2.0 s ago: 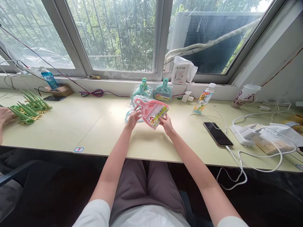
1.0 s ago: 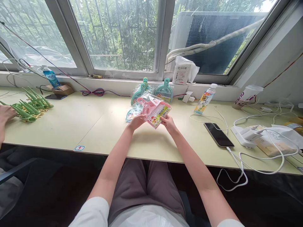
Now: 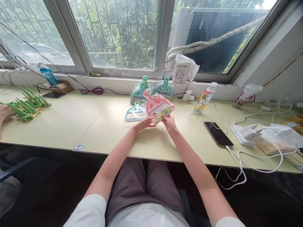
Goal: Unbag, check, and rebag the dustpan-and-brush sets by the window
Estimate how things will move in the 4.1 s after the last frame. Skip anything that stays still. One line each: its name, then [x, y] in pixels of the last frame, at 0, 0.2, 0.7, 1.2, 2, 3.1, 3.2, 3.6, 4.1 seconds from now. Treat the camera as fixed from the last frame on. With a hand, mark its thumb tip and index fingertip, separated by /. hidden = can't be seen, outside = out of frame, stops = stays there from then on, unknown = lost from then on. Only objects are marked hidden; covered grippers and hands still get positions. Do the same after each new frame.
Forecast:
pink dustpan-and-brush set in clear wrap: [159, 107] [157, 108] [158, 110] [150, 110] [154, 112] [160, 107] [160, 107] [156, 106] [176, 105]
left hand: [154, 117]/[159, 116] [153, 116]/[156, 114] [154, 119]/[157, 118] [141, 114]/[143, 110] [146, 119]/[150, 118] [150, 114]/[149, 106] [152, 117]/[150, 107] [147, 114]/[147, 112] [130, 112]/[127, 109]
right hand: [161, 114]/[163, 113] [160, 114]/[162, 113] [161, 115]/[162, 114] [163, 115]/[164, 108] [164, 113]/[165, 115] [166, 113]/[168, 113] [166, 113]/[170, 113] [163, 114]/[167, 111] [182, 111]/[184, 110]

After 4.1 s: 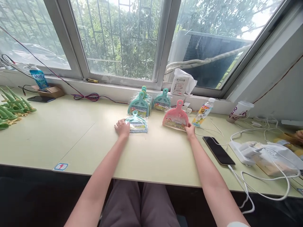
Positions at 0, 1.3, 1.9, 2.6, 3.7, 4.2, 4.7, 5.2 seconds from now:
pink dustpan-and-brush set in clear wrap: [176, 118] [162, 102] stops
teal dustpan: [136, 124] [136, 114] [144, 120] [162, 133] hidden [146, 119] stops
small teal hand brush: [136, 122] [136, 116] [142, 121] [158, 129] hidden [145, 120] stops
colorful paper label card: [137, 127] [135, 121] [144, 127] [158, 137] hidden [147, 132] stops
clear plastic bag: [136, 125] [136, 114] [144, 123] [163, 137] hidden [146, 122] stops
left hand: [127, 123]/[125, 119] [125, 122]/[124, 118] [134, 125]/[132, 124] [147, 126]/[146, 123] unknown
right hand: [182, 124]/[184, 123] [167, 109]/[171, 107] [168, 113]/[170, 113] [165, 127]/[166, 123] [159, 115]/[161, 111] stops

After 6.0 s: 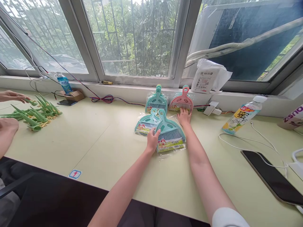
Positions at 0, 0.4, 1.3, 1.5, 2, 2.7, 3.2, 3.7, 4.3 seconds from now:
teal dustpan: [169, 132] [169, 132] hidden hidden [168, 129] [178, 132] [176, 136] [176, 141] [188, 131]
small teal hand brush: [169, 131] [168, 131] hidden hidden [167, 128] [177, 132] [176, 135] [175, 140] [187, 130]
colorful paper label card: [170, 145] [171, 145] [173, 157] [172, 162] hidden hidden hidden hidden hidden
clear plastic bag: [169, 137] [170, 137] hidden hidden [168, 133] [176, 136] [166, 133] [154, 133] [131, 134]
right hand: [178, 113]/[180, 108] [179, 112]/[180, 107] [184, 131]/[177, 132] [177, 156]/[175, 143] [198, 137]/[192, 134] [190, 139]/[189, 134] [191, 142]/[188, 135] [191, 143]/[188, 136] [199, 136]/[200, 133]

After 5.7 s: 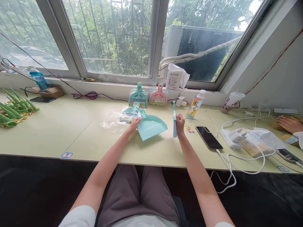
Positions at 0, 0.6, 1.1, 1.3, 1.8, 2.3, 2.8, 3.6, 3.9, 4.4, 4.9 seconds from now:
teal dustpan: [151, 126] [149, 131] [149, 133] [149, 133] [147, 132] [148, 135] [156, 137] [155, 139] [155, 139] [155, 132] [151, 124]
small teal hand brush: [175, 121] [170, 131] [170, 132] [171, 132] [168, 124] [153, 131] [155, 134] [155, 136] [155, 136] [155, 130] [150, 123]
left hand: [144, 118]/[142, 124] [140, 120]/[140, 125] [141, 122]/[138, 127] [142, 125]/[139, 127] [142, 120]/[141, 122] [150, 124]/[149, 122] [152, 126]/[153, 127] [152, 129]/[151, 131] [152, 129]/[151, 131] [151, 127]/[152, 125] [147, 122]/[146, 119]
right hand: [174, 115]/[170, 118] [172, 122]/[172, 125] [170, 126]/[173, 127] [170, 127]/[173, 128] [169, 118]/[171, 119] [154, 124]/[158, 126] [156, 123]/[157, 122] [155, 129]/[154, 130] [154, 128]/[154, 129] [166, 120]/[166, 119] [174, 122]/[172, 120]

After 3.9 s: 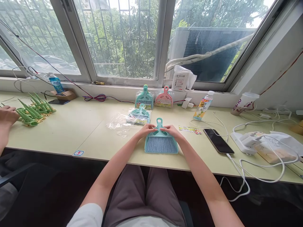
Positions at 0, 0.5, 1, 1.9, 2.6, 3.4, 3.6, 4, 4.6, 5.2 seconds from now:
teal dustpan: [161, 140] [160, 133] [157, 125] [157, 126] [154, 123] [150, 119] [152, 120] [156, 124] [157, 123] [156, 121]
small teal hand brush: [160, 137] [160, 131] [156, 124] [156, 124] [153, 121] [149, 118] [151, 119] [155, 122] [156, 121] [155, 118]
colorful paper label card: [190, 129] [190, 129] [190, 129] [192, 130] [172, 125] [175, 121] [174, 118] [158, 130] [157, 130] [155, 127]
left hand: [158, 130]/[157, 132] [156, 128]/[157, 126] [153, 123]/[151, 120] [153, 123]/[151, 120] [150, 120]/[148, 117] [146, 118]/[145, 116] [147, 118]/[145, 117] [152, 121]/[151, 119] [155, 127]/[151, 120] [153, 124]/[149, 117]
right hand: [160, 129]/[159, 131] [172, 121]/[171, 120] [180, 124]/[178, 122] [176, 124]/[177, 122] [177, 128]/[174, 123] [180, 125]/[182, 121] [177, 119]/[179, 117] [163, 128]/[162, 126] [163, 128]/[163, 125] [167, 123]/[170, 119]

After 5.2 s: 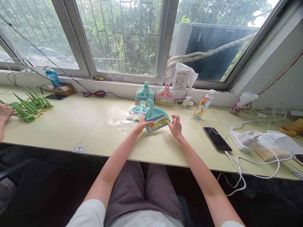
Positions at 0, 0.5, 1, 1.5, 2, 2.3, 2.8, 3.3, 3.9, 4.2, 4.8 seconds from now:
teal dustpan: [156, 118] [157, 117] [157, 117] [158, 117] [159, 117] [161, 117] [161, 117] [164, 115] [162, 117] [156, 122] [157, 123]
small teal hand brush: [155, 115] [156, 114] [157, 115] [157, 115] [157, 115] [160, 114] [160, 114] [162, 114] [161, 115] [154, 120] [156, 120]
colorful paper label card: [158, 124] [160, 122] [159, 122] [160, 121] [161, 121] [163, 120] [164, 120] [166, 119] [165, 120] [159, 125] [159, 125]
clear plastic bag: [120, 120] [120, 120] [120, 120] [120, 120] [120, 120] [120, 120] [122, 119] [132, 121] [127, 119] [129, 118] [141, 113]
left hand: [154, 122]/[150, 114] [154, 121]/[151, 113] [153, 118]/[149, 111] [154, 121]/[151, 113] [146, 113]/[146, 110] [138, 119]/[137, 113] [135, 117]/[139, 112] [144, 117]/[147, 118] [138, 120]/[140, 111] [136, 118]/[134, 106] [150, 119]/[155, 114]
right hand: [168, 120]/[171, 116] [163, 121]/[168, 115] [160, 123]/[160, 121] [161, 123]/[161, 121] [162, 122]/[162, 120] [164, 122]/[164, 120] [165, 122]/[165, 120] [167, 121]/[168, 119] [165, 122]/[166, 120] [161, 125]/[161, 123] [160, 125]/[160, 123]

